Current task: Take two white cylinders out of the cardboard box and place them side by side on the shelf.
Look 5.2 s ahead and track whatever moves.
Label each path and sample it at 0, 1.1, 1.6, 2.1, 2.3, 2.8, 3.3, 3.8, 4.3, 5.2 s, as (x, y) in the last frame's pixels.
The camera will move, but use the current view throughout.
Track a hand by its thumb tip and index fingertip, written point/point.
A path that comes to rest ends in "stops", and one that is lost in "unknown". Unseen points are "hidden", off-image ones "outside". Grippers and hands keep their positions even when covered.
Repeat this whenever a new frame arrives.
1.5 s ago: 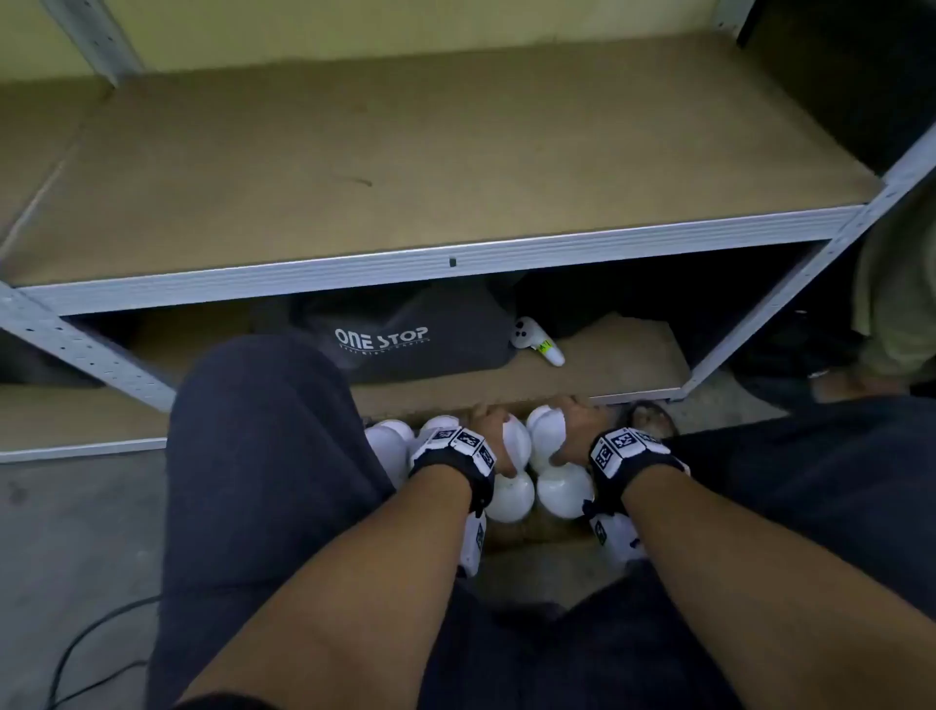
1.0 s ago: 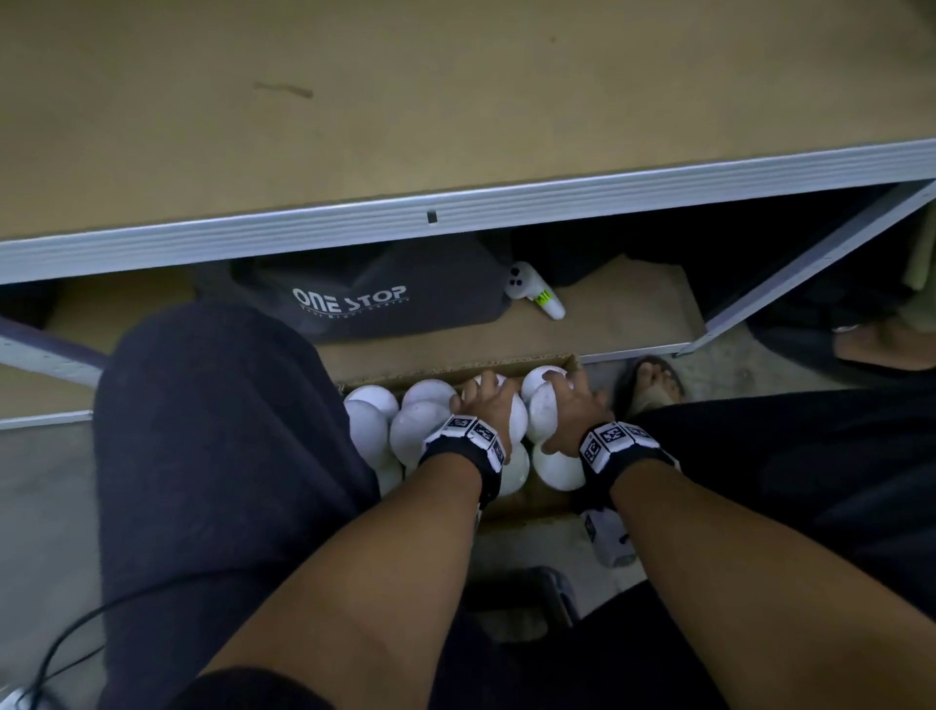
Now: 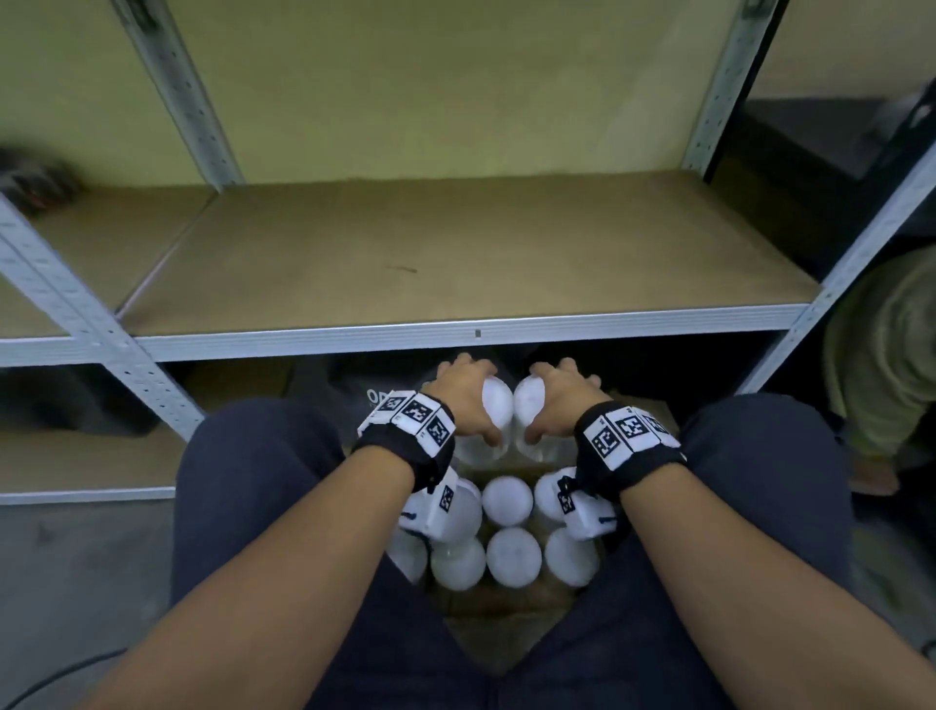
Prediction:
white cylinder: (488, 414) (461, 280) (463, 278) (472, 270) (493, 261) (538, 225) (551, 196) (559, 177) (561, 165) (548, 166)
white cylinder: (535, 413) (522, 275) (523, 274) (527, 268) (548, 259) (584, 226) (590, 198) (594, 176) (594, 167) (601, 164)
left hand: (499, 444)/(493, 372) (478, 273)/(463, 231) (479, 270)/(470, 230) (473, 252)/(472, 236) (493, 240)/(495, 225) (538, 205)/(539, 193) (551, 174)/(549, 168) (554, 158)/(558, 155) (557, 152)/(559, 141) (527, 165)/(527, 141)
right hand: (526, 443)/(531, 374) (506, 270)/(522, 233) (512, 271)/(523, 227) (532, 254)/(528, 235) (554, 244)/(551, 228) (593, 207)/(592, 195) (600, 179)/(599, 168) (603, 155)/(601, 148) (602, 146)/(601, 140) (579, 175)/(581, 152)

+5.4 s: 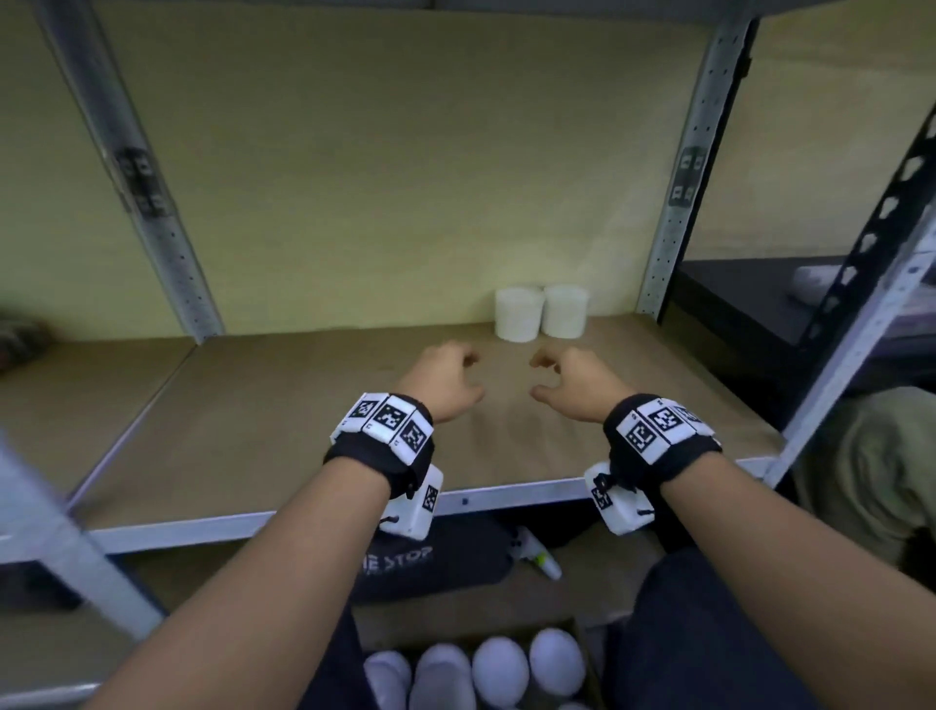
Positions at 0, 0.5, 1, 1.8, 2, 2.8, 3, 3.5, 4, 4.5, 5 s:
white cylinder: (382, 688) (382, 688) (382, 688) (388, 700) (396, 702) (409, 523) (417, 476) (432, 455) (430, 454) (429, 444) (430, 384)
white cylinder: (443, 685) (443, 685) (443, 685) (432, 704) (432, 690) (480, 525) (492, 477) (494, 443) (492, 443) (487, 434) (476, 377)
left hand: (482, 384)/(478, 355) (432, 566)/(425, 531) (404, 698)/(391, 658) outside/(385, 667) outside/(392, 660) (418, 556)/(414, 465) (434, 500)/(418, 421) (449, 465)/(431, 409) (441, 453)/(432, 423) (429, 438)/(431, 418) (425, 378)/(427, 367)
right hand: (531, 389)/(532, 363) (461, 536)/(466, 517) (432, 669)/(439, 647) outside/(419, 678) outside/(423, 662) (477, 577)/(457, 472) (486, 514)/(479, 430) (482, 458)/(492, 418) (495, 448)/(489, 428) (494, 431)/(486, 419) (476, 373)/(476, 367)

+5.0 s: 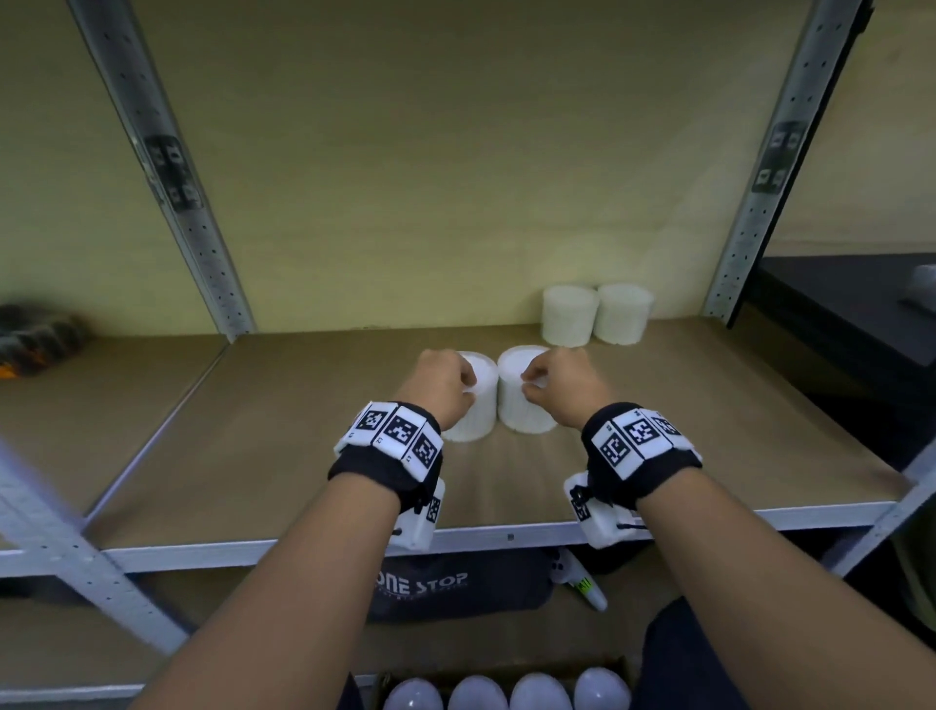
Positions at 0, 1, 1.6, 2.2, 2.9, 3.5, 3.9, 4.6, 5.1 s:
white cylinder: (472, 395) (472, 321) (464, 318) stops
white cylinder: (524, 388) (503, 306) (519, 379) stops
white cylinder: outside outside outside outside outside outside outside outside (558, 622)
white cylinder: outside outside outside outside outside outside outside outside (616, 634)
left hand: (469, 390)/(471, 376) (471, 305)/(469, 302) (476, 331)/(471, 310) (547, 523)/(539, 488) outside outside outside outside/(565, 689) (573, 678)/(560, 561)
right hand: (526, 385)/(525, 377) (511, 305)/(510, 308) (515, 334)/(517, 320) (589, 515)/(585, 487) outside outside outside outside/(608, 692) (612, 703)/(603, 579)

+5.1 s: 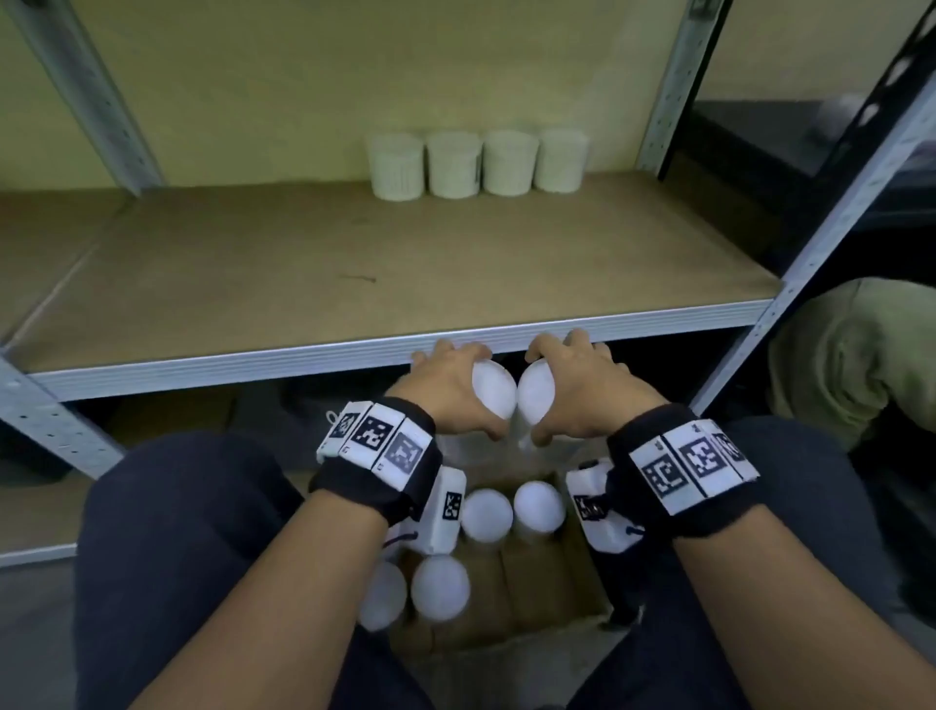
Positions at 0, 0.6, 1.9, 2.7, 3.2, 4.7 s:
white cylinder: (490, 398) (402, 272) (370, 268) (284, 206) (277, 169) (272, 167)
white cylinder: (538, 398) (464, 266) (434, 261) (337, 195) (320, 163) (333, 164)
left hand: (502, 431)/(493, 354) (429, 284)/(398, 220) (360, 258)/(364, 239) (268, 198)/(277, 189) (261, 159)/(268, 155) (346, 225)/(341, 197)
right hand: (533, 443)/(529, 361) (445, 286)/(454, 224) (449, 258)/(443, 243) (349, 187)/(344, 185) (337, 155)/(333, 161) (394, 235)/(398, 206)

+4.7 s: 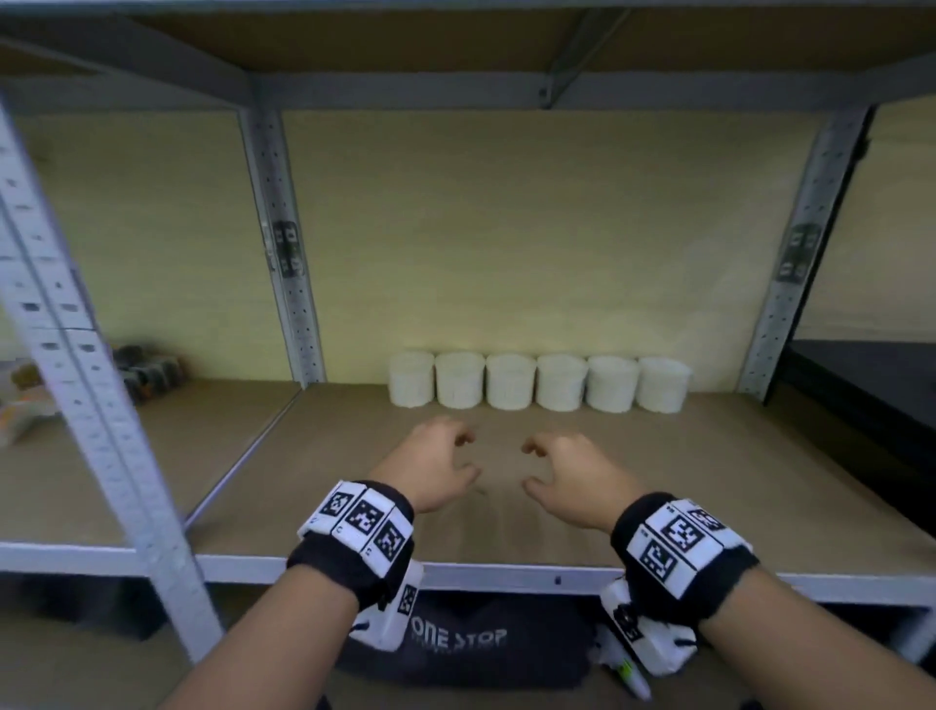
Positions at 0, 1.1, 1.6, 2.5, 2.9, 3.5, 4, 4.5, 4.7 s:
white cylinder: outside outside outside outside outside (550, 626) (549, 529) (545, 516) (546, 517)
white cylinder: outside outside outside outside outside (623, 616) (609, 528) (602, 515) (604, 516)
left hand: (480, 462)/(476, 433) outside outside outside outside/(516, 681) (556, 618)/(543, 513) (558, 536)/(535, 473) (560, 523)/(536, 465) (553, 514)/(541, 472)
right hand: (521, 474)/(522, 442) outside outside outside outside/(543, 707) (618, 648)/(588, 527) (598, 547)/(593, 491) (590, 525)/(590, 481) (593, 519)/(594, 479)

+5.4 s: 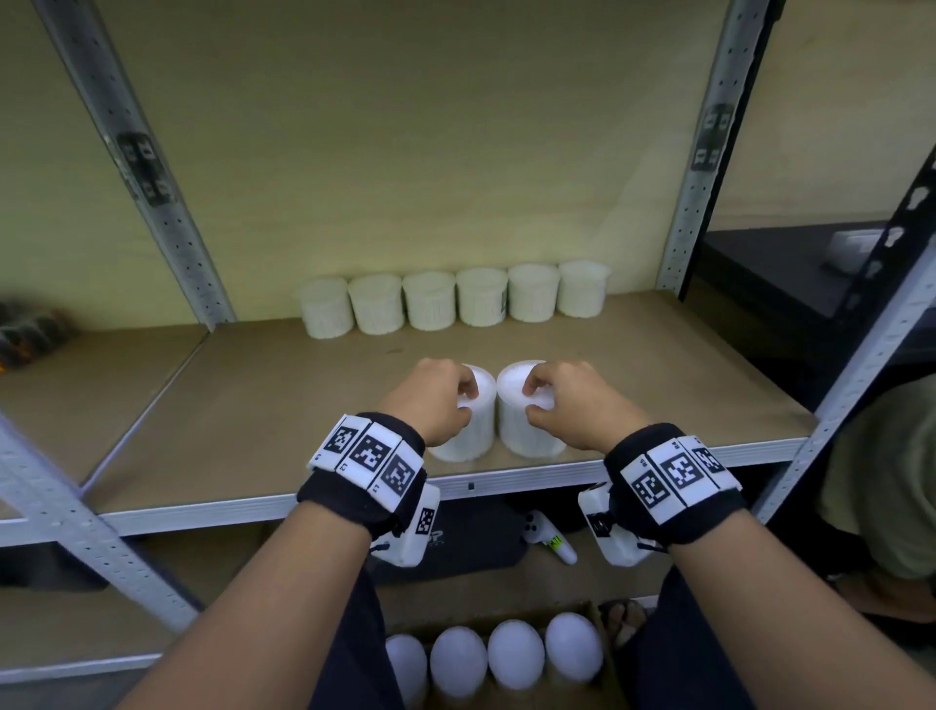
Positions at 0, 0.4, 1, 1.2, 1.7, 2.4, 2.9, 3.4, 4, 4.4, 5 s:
white cylinder: (468, 411) (532, 369) (564, 323) (567, 319) (567, 317) (552, 319) stops
white cylinder: (525, 408) (579, 369) (600, 323) (600, 318) (601, 312) (609, 314) stops
white cylinder: (516, 653) (516, 653) (516, 653) (516, 653) (516, 653) (516, 653) (516, 653) (516, 653) (530, 653) (530, 654) (543, 602)
white cylinder: (573, 646) (573, 646) (573, 646) (573, 646) (573, 646) (573, 646) (573, 646) (573, 646) (569, 654) (570, 657) (581, 598)
left hand: (466, 403)/(476, 387) (534, 360)/(537, 347) (565, 312)/(560, 313) (568, 307)/(563, 307) (567, 307)/(567, 302) (569, 394)/(557, 359) (571, 548)/(567, 521) (538, 639)/(529, 607) (529, 669)/(535, 625) (523, 679)/(533, 631) (549, 643)/(538, 569)
right hand: (528, 406)/(525, 387) (585, 364)/(583, 353) (603, 315)/(604, 307) (605, 306)/(606, 299) (605, 304)/(605, 293) (615, 396)/(613, 376) (609, 522)/(612, 523) (572, 626)/(575, 606) (559, 684)/(559, 617) (573, 679)/(562, 621) (576, 640)/(578, 564)

